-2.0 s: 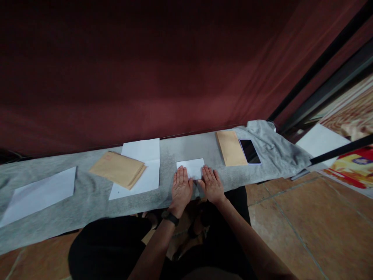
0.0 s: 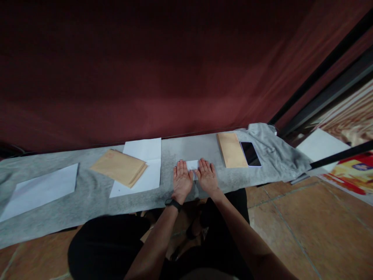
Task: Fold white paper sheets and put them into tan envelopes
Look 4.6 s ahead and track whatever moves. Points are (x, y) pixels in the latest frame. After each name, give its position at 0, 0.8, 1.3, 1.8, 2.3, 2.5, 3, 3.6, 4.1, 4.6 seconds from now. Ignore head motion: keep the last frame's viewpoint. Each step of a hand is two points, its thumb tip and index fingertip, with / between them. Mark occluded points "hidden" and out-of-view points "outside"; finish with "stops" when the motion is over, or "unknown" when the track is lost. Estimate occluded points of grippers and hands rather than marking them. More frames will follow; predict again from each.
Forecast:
left hand: (190, 173)/(184, 163) (185, 172)/(178, 163) (201, 179)/(199, 168) (194, 182)/(188, 170) (190, 184)/(191, 172) (190, 183)/(189, 171) (189, 181)/(184, 170) (207, 185)/(201, 171) unknown
right hand: (196, 171)/(199, 162) (203, 171)/(204, 161) (203, 171)/(203, 161) (203, 171)/(204, 161) (194, 186)/(192, 176) (199, 186)/(199, 175) (203, 186)/(204, 174) (206, 187)/(204, 174) (205, 186)/(204, 175) (203, 184)/(203, 173)

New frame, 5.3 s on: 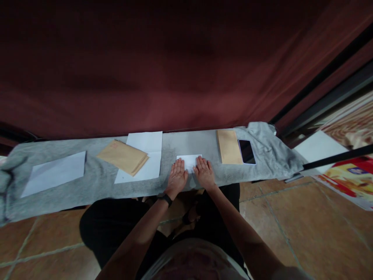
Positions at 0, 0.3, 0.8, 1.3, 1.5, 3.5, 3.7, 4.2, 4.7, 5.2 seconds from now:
folded white paper: (189, 164) (189, 164) (189, 164) (190, 164) (189, 164) (189, 157) (194, 156) (192, 164) stops
left hand: (185, 172)/(183, 161) (184, 168)/(180, 159) (198, 167)/(193, 158) (187, 166)/(182, 157) (185, 167)/(182, 157) unknown
right hand: (195, 168)/(197, 158) (195, 168)/(198, 158) (198, 169)/(198, 159) (196, 167)/(198, 158) (194, 166)/(196, 157) (192, 167)/(191, 159) (198, 159)/(192, 157) (204, 167)/(205, 159) (189, 174)/(187, 164) (194, 173)/(193, 164)

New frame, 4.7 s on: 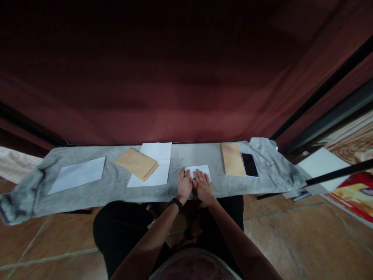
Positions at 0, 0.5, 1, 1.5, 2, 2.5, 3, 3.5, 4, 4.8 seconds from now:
left hand: (190, 179)/(191, 171) (199, 186)/(193, 175) (195, 187)/(188, 177) (204, 185)/(199, 174) (194, 181)/(191, 171) (196, 180)/(195, 170) (195, 180)/(189, 170) (192, 180)/(188, 170) (154, 168)/(143, 165) (145, 172)/(133, 171)
right hand: (195, 182)/(193, 173) (199, 182)/(199, 173) (205, 182)/(206, 172) (202, 183)/(200, 174) (204, 180)/(205, 172) (199, 177)/(199, 168) (203, 176)/(206, 167) (195, 178)/(195, 170) (198, 178)/(198, 169) (198, 178)/(198, 169)

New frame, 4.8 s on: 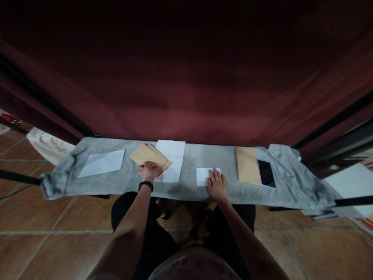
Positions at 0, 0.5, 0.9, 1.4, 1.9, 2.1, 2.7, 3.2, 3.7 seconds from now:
tan envelope: (148, 158) (160, 164) (170, 169) (186, 177) (187, 179) (190, 179) (193, 185) (194, 184) (198, 185)
right hand: (209, 180)/(210, 171) (209, 180)/(210, 171) (210, 180)/(210, 172) (202, 184)/(199, 183) (202, 184)/(200, 182) (207, 185)/(204, 182) (210, 190)/(205, 187) (213, 191)/(210, 187) (221, 189)/(219, 189)

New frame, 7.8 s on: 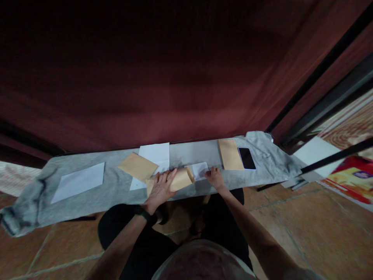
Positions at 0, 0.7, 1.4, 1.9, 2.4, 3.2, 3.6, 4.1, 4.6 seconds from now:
tan envelope: (170, 183) (165, 183) (164, 185) (170, 183) (171, 184) (184, 181) (185, 180) (187, 179) (188, 177)
left hand: (175, 190)/(175, 170) (170, 191)/(168, 171) (168, 194)/(167, 173) (174, 193)/(174, 171) (176, 193)/(175, 171) (188, 191)/(191, 170) (188, 190)/(192, 170) stops
right hand: (203, 174)/(207, 169) (205, 173)/(209, 169) (208, 171)/(208, 172) (212, 171)/(210, 172) (214, 175)/(214, 178) unknown

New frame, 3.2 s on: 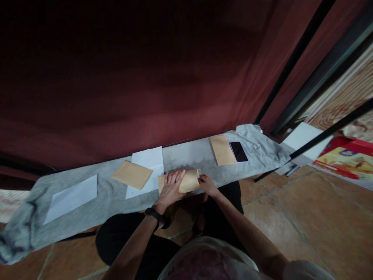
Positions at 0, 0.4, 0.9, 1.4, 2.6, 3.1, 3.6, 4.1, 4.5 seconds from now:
tan envelope: (179, 182) (180, 181) (181, 180) (183, 178) (186, 168) stops
left hand: (184, 192)/(184, 171) (184, 191)/(185, 171) (185, 189)/(187, 170) (185, 189)/(186, 170) (182, 176)/(179, 166) (194, 159)/(195, 153) (195, 170)/(196, 162) (195, 187)/(197, 178) (193, 193)/(196, 181)

